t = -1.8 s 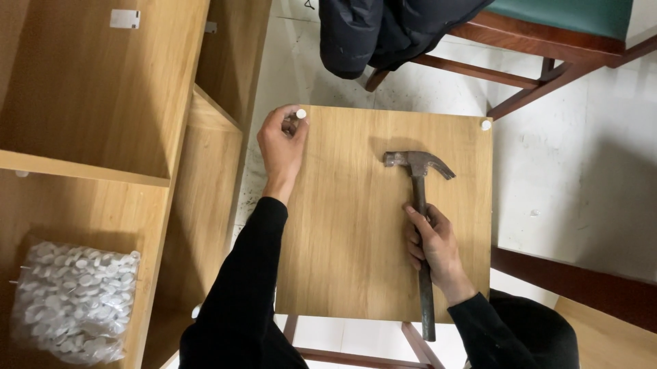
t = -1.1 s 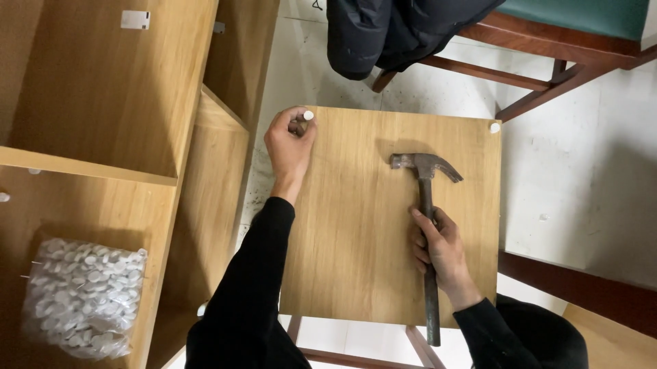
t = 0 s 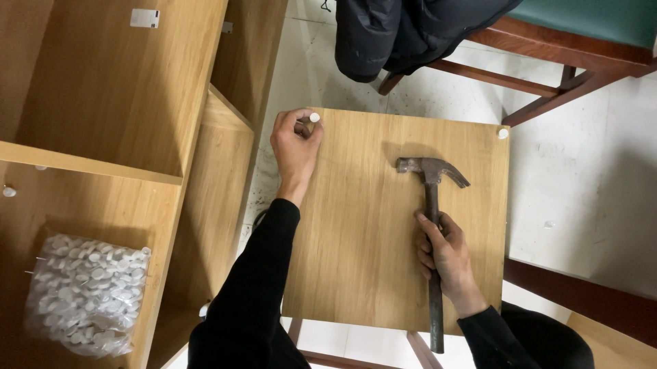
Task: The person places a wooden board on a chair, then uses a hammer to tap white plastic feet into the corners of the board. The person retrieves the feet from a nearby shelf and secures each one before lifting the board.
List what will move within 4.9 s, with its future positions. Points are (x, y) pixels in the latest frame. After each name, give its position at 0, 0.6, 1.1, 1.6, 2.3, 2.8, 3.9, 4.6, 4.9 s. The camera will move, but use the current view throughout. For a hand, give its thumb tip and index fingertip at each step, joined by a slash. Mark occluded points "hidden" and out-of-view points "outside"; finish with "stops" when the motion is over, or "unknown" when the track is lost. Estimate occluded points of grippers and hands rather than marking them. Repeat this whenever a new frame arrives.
claw hammer: (432, 207) (432, 207) (392, 161) (350, 132) (360, 121) (371, 107) (357, 144) (450, 292) (449, 292)
left hand: (318, 123)/(312, 115) (319, 123)/(313, 115) (321, 124)/(314, 114) (322, 122)/(316, 113) (324, 122)/(317, 114) (318, 162)/(303, 155) (313, 176)/(308, 182) (137, 337)/(129, 328) (134, 315)/(132, 296)
right hand: (418, 216)/(416, 218) (432, 209)/(415, 217) (385, 175)/(392, 157) (346, 144)/(339, 109) (358, 132)/(349, 91) (377, 127)/(374, 80) (353, 162)/(354, 125) (443, 299)/(440, 296) (437, 294)/(436, 287)

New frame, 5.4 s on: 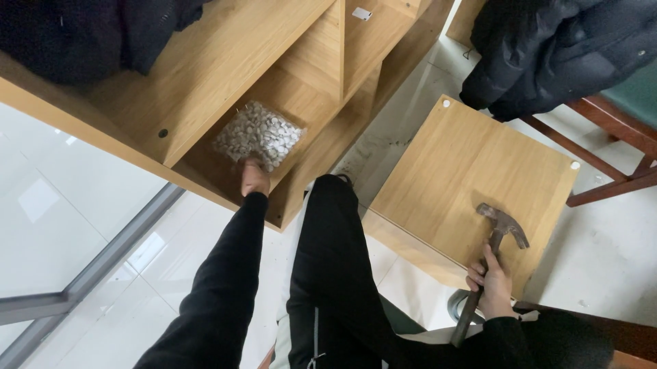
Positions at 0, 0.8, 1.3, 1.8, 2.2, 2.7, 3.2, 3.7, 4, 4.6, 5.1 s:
left hand: (259, 181)/(260, 168) (335, 163)/(330, 156) (379, 191)/(378, 199) (373, 202)/(380, 193) (379, 212)/(382, 200) (382, 211)/(384, 200) stops

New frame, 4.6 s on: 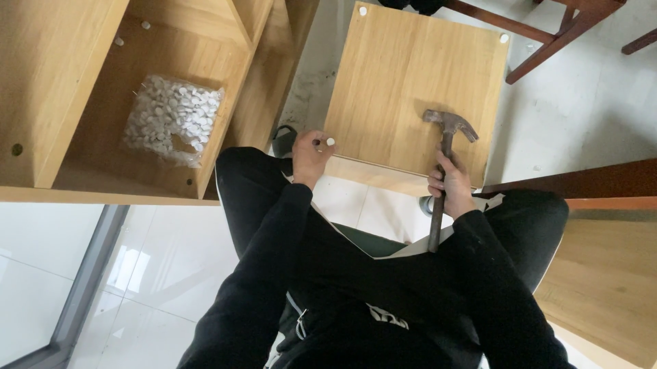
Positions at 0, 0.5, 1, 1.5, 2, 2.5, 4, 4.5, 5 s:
claw hammer: (446, 151) (445, 150) (446, 152) (446, 151) (445, 152) (403, 136) (369, 159) stops
right hand: (436, 150)/(438, 151) (435, 151)/(436, 151) (435, 151)/(435, 150) (435, 151)/(435, 149) (435, 151)/(438, 153) (401, 145)/(401, 127) (364, 169)/(361, 145) stops

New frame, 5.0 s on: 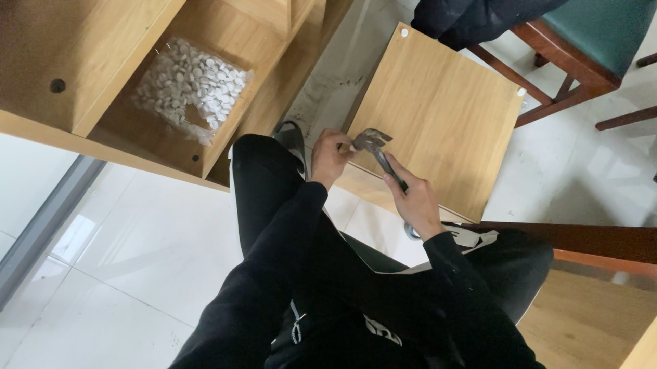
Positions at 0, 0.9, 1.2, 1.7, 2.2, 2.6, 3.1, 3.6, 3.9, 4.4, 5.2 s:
claw hammer: (390, 170) (393, 165) (394, 162) (398, 158) (406, 157) (402, 162) (385, 171) (390, 158) (383, 170) (400, 170) (457, 182)
left hand: (353, 151)/(351, 141) (351, 150)/(350, 142) (352, 150)/(349, 142) (351, 151)/(350, 141) (346, 162)/(344, 141) (341, 160)/(345, 141) (336, 158)/(344, 141) (339, 155)/(343, 142) (336, 155)/(344, 146) (323, 128)/(317, 113) (206, 115)/(201, 113)
right hand: (388, 178)/(387, 158) (390, 176)/(391, 153) (393, 174)/(393, 151) (396, 173)/(399, 149) (403, 174)/(407, 152) (401, 176)/(402, 152) (385, 183)/(384, 158) (390, 170)/(389, 145) (383, 179)/(379, 155) (395, 182)/(400, 157) (455, 182)/(452, 181)

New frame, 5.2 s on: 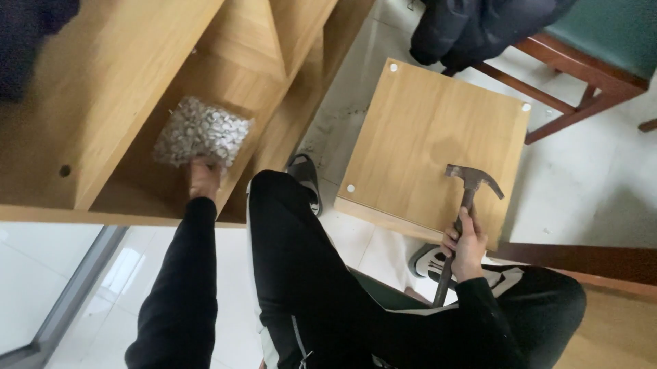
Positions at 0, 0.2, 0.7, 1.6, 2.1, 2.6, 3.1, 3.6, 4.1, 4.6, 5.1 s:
claw hammer: (465, 208) (480, 218) (529, 222) (524, 230) (514, 221) (520, 219) (525, 218) (580, 208) (547, 219) (540, 229) (540, 226)
left hand: (221, 158)/(217, 157) (220, 159)/(216, 159) (191, 169)/(183, 161) (469, 201)/(473, 188) (476, 199)/(480, 189) (478, 202)/(479, 191) stops
right hand: (463, 209)/(460, 207) (477, 219)/(470, 221) (529, 219)/(526, 211) (530, 226)/(518, 224) (521, 215)/(512, 211) (524, 214)/(519, 208) (529, 213)/(526, 207) (578, 196)/(564, 187) (529, 213)/(541, 224) (527, 223)/(531, 231) (526, 218)/(532, 234)

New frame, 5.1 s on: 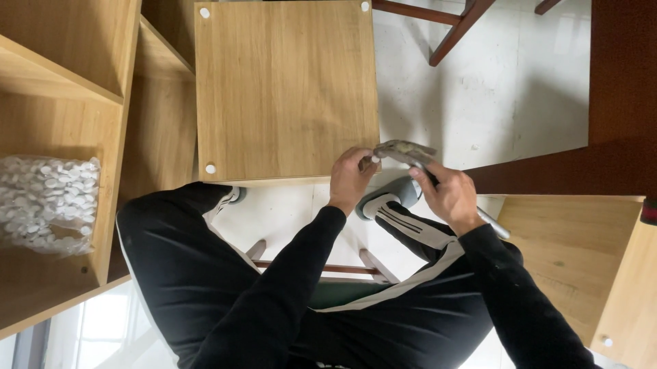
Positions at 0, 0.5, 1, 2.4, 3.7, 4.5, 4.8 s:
left hand: (376, 164)/(373, 156) (377, 163)/(373, 156) (375, 164)/(372, 155) (332, 178)/(328, 152) (323, 181)/(327, 153) (318, 188)/(327, 154) (324, 191)/(328, 155)
right hand: (412, 171)/(425, 184) (417, 166)/(421, 169) (411, 169)/(429, 188) (417, 172)/(431, 180) (404, 161)/(418, 168) (401, 176)/(413, 169) (402, 174)/(418, 175)

